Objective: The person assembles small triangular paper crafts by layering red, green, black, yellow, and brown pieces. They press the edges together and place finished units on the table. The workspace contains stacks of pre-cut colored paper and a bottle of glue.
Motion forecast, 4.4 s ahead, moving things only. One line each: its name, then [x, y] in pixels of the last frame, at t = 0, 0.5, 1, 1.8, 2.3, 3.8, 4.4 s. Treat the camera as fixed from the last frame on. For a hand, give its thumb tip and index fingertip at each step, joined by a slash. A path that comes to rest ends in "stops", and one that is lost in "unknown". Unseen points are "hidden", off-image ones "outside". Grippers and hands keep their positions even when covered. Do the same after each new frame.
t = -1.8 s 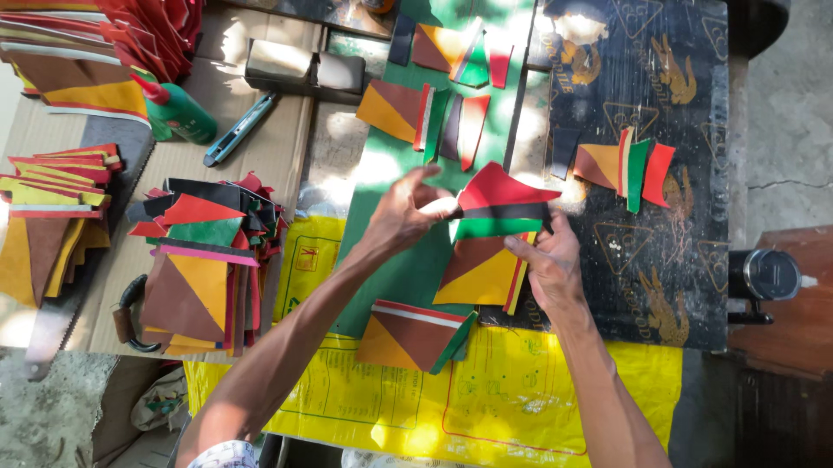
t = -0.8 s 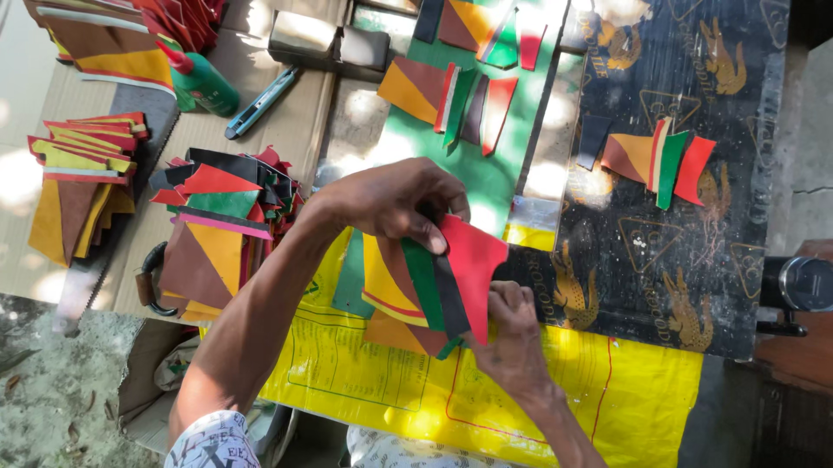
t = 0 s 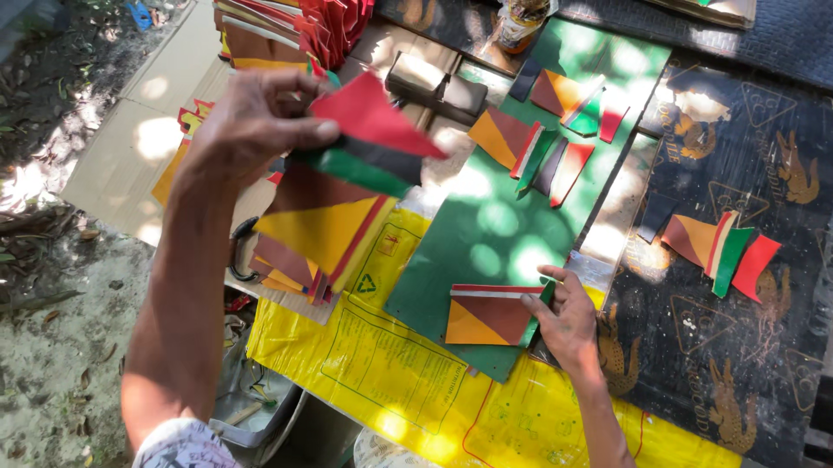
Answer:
large multicolored panel with red top: [338, 189] [300, 225] stops
brown and orange panel with green edge: [492, 316] [510, 295] [487, 289] stops
brown and orange panel with green edge: [512, 143] [512, 143] [512, 143] [463, 131] [466, 177] [532, 240] [536, 241]
narrow black strip: [549, 165] [549, 165] [549, 165] [553, 172] [584, 214] [601, 269] [597, 265]
left hand: [329, 138]/[334, 104] [287, 175]/[264, 122] [484, 163]/[481, 145] [453, 151]/[446, 129] [485, 202]/[480, 183] [545, 293]/[541, 243] [550, 296]/[547, 245]
right hand: [524, 299]/[539, 271] [545, 279]/[565, 256] [558, 194]/[564, 184] [565, 171]/[567, 175] [603, 235]/[600, 230] [580, 307]/[599, 265] [574, 308]/[594, 258]

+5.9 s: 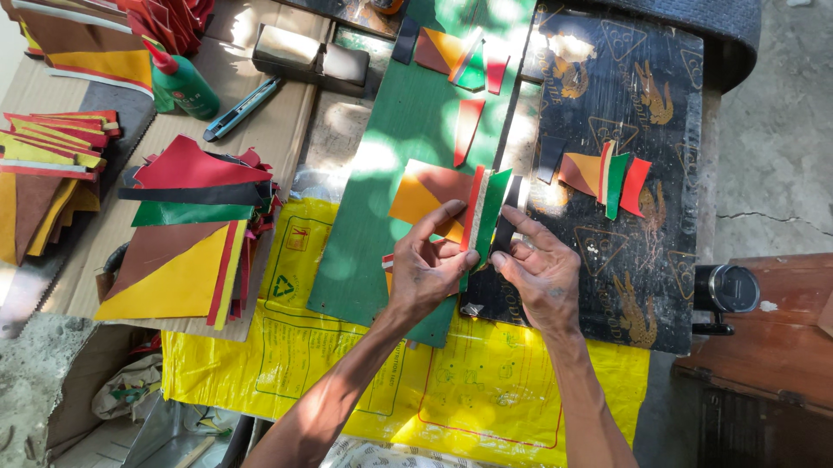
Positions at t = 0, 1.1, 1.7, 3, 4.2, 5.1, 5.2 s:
brown and orange panel with green edge: [449, 203] [449, 208] [443, 213] [474, 228] [447, 264] stops
narrow black strip: [508, 214] [506, 220] [506, 224] [523, 232] [504, 261] [496, 271] [494, 274]
left hand: [477, 256]/[460, 202] [478, 249]/[458, 207] [476, 250]/[460, 214] [484, 230]/[490, 153] [480, 272]/[490, 252] [473, 273]/[501, 245] [471, 274]/[501, 243]
right hand: [497, 259]/[506, 209] [493, 257]/[505, 209] [498, 257]/[505, 224] [509, 271]/[520, 239] [495, 282]/[505, 243] [492, 281]/[500, 250] [490, 282]/[498, 252]

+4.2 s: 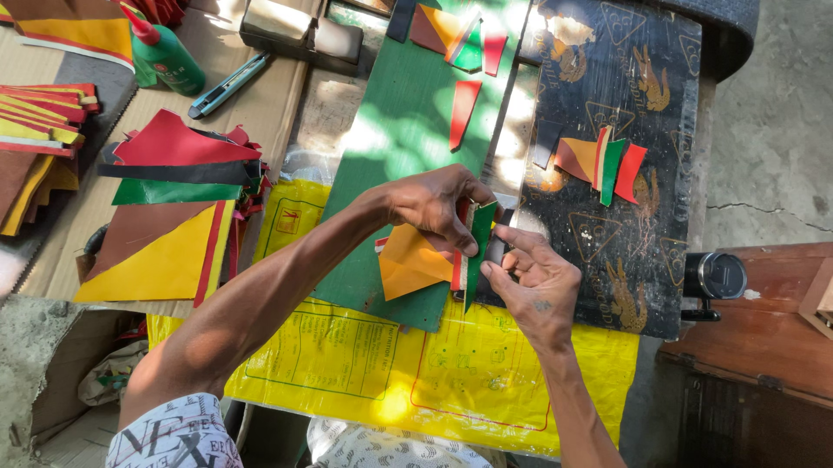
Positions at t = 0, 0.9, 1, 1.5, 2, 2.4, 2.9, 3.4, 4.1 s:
brown and orange panel with green edge: [439, 250] [438, 253] [435, 254] [432, 259] [428, 265] stops
narrow black strip: [496, 247] [488, 257] [486, 259] [481, 275] [475, 283] stops
left hand: [472, 257]/[482, 237] [465, 259]/[494, 230] [463, 259]/[494, 229] [462, 257]/[493, 227] [460, 263]/[491, 229] [468, 249]/[495, 217] [468, 254]/[495, 220] stops
right hand: [486, 267]/[497, 228] [484, 266]/[493, 235] [482, 267]/[490, 238] [485, 264]/[492, 238] [478, 268]/[488, 239] [490, 259]/[497, 240] [487, 262]/[493, 239] [496, 260]/[499, 237] [494, 246]/[498, 221]

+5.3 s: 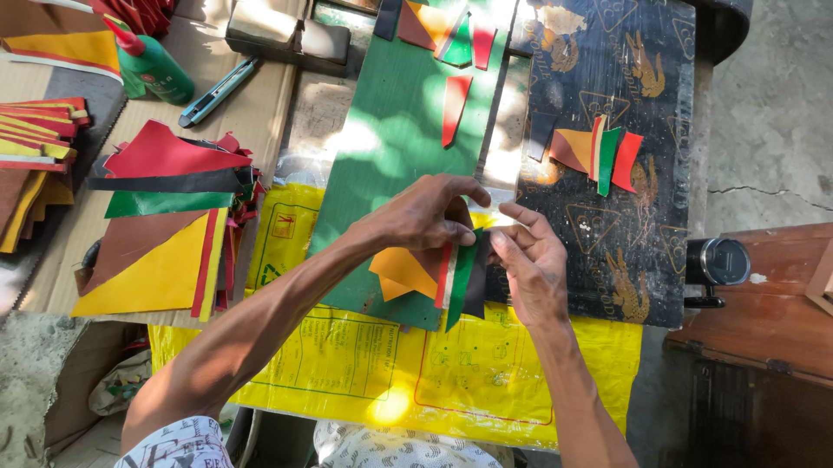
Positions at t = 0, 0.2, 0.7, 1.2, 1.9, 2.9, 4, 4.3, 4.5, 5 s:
brown and orange panel with green edge: [426, 268] [424, 265] [427, 266] [428, 268] [437, 259] [465, 241] [466, 205] [404, 156] [334, 130] [348, 116]
narrow black strip: [476, 279] [470, 279] [477, 275] [479, 275] [490, 236] [486, 187] [495, 158] [465, 157] [394, 133] [402, 127]
left hand: [468, 241]/[484, 203] [469, 239]/[482, 204] [476, 235]/[483, 201] [470, 246]/[483, 213] [488, 212]/[477, 209] [446, 178]/[454, 186] [436, 167]/[424, 151] [426, 213]/[429, 187] [386, 163]/[375, 141] [395, 153]/[379, 126]
right hand: [496, 241]/[503, 210] [487, 245]/[496, 211] [493, 245]/[507, 208] [487, 244]/[508, 210] [488, 244]/[480, 248] [525, 196]/[505, 204] [512, 188]/[511, 172] [449, 189]/[454, 172] [458, 156]/[464, 143] [442, 119]/[443, 115]

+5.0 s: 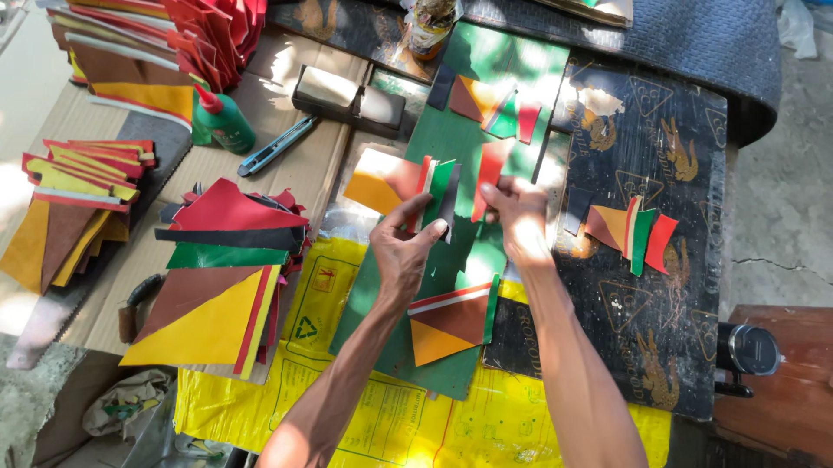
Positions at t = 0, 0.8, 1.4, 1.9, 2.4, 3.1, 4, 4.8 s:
brown and orange panel with green edge: [401, 185] [433, 214] [435, 217] [437, 216] [436, 212] [437, 212] [435, 213] [430, 222]
narrow black strip: [450, 199] [485, 237] [485, 239] [486, 239] [485, 234] stops
tapered red piece: [491, 174] [506, 248] [508, 252] [509, 251] [507, 247] [508, 247] [508, 244] [511, 252]
left hand: [443, 223]/[428, 195] [473, 265]/[462, 229] [476, 269]/[467, 233] [478, 275]/[467, 230] [480, 270]/[467, 225] [482, 276]/[467, 223] [482, 274]/[465, 222] [481, 273]/[462, 228]
right hand: [483, 188]/[483, 183] [504, 258]/[495, 257] [506, 262]/[497, 257] [505, 263]/[497, 257] [498, 272]/[523, 241] [492, 280]/[507, 239] stops

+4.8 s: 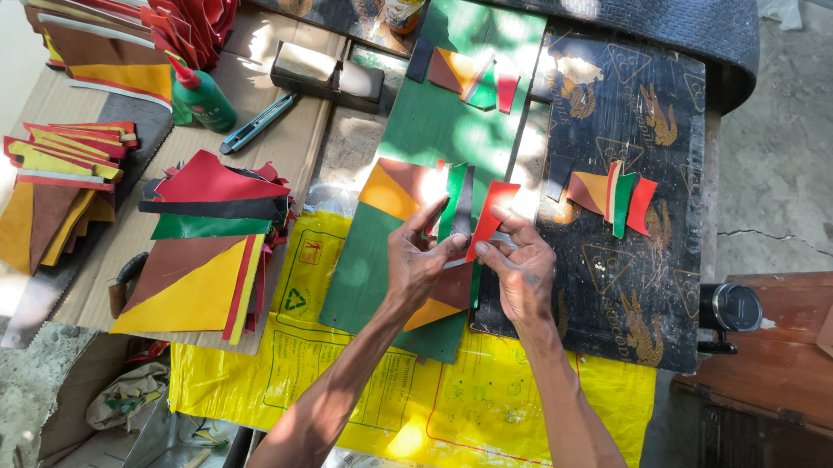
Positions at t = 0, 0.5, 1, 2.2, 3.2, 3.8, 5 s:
brown and orange panel with green edge: [414, 192] [415, 187] [415, 193] [420, 206] [427, 215] [426, 218] [445, 259]
narrow black strip: [463, 203] [466, 203] [465, 204] [470, 218] [477, 227] [477, 229] [489, 274]
tapered red piece: [492, 216] [488, 214] [490, 215] [488, 231] [496, 240] [496, 245] [512, 269]
left hand: [465, 240]/[446, 198] [462, 240]/[449, 196] [463, 240]/[449, 199] [464, 248]/[450, 216] [473, 253]/[457, 225] [471, 250]/[455, 222] [483, 268]/[509, 234]
right hand: [477, 248]/[493, 210] [476, 250]/[488, 210] [476, 249]/[488, 211] [479, 257]/[488, 226] [483, 259]/[493, 232] [486, 258]/[497, 232] [505, 273]/[514, 239]

